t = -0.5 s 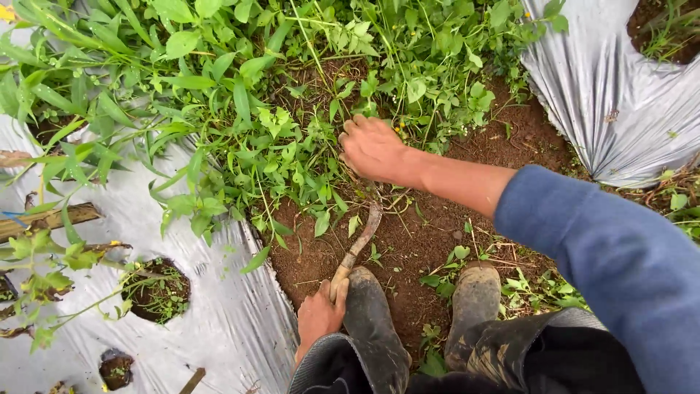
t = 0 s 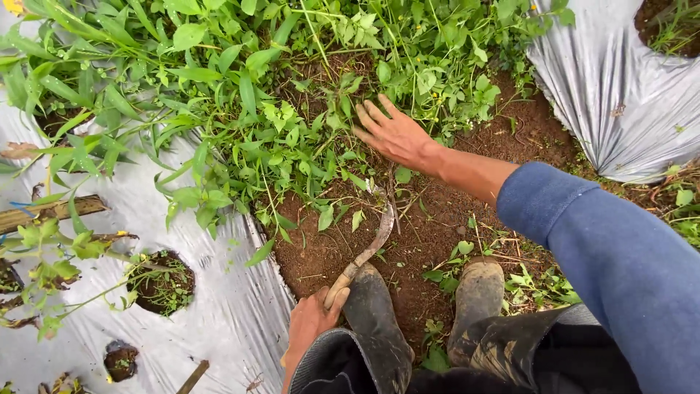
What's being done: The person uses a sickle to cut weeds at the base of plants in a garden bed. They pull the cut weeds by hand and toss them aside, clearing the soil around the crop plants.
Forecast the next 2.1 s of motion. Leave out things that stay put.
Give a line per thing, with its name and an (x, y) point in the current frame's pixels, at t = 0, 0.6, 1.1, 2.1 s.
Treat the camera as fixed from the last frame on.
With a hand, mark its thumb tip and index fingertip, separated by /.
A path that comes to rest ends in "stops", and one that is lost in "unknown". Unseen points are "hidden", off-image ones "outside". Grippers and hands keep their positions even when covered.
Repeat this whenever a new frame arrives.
curved sickle with wooden handle: (364, 256) (364, 251) (340, 229) (330, 253)
left hand: (346, 290)/(332, 308) (354, 276)/(338, 284) (339, 247)/(333, 257) (321, 279)/(335, 314)
right hand: (389, 145)/(358, 131) (370, 186)/(369, 165) (421, 187)/(421, 172) (407, 167)/(402, 174)

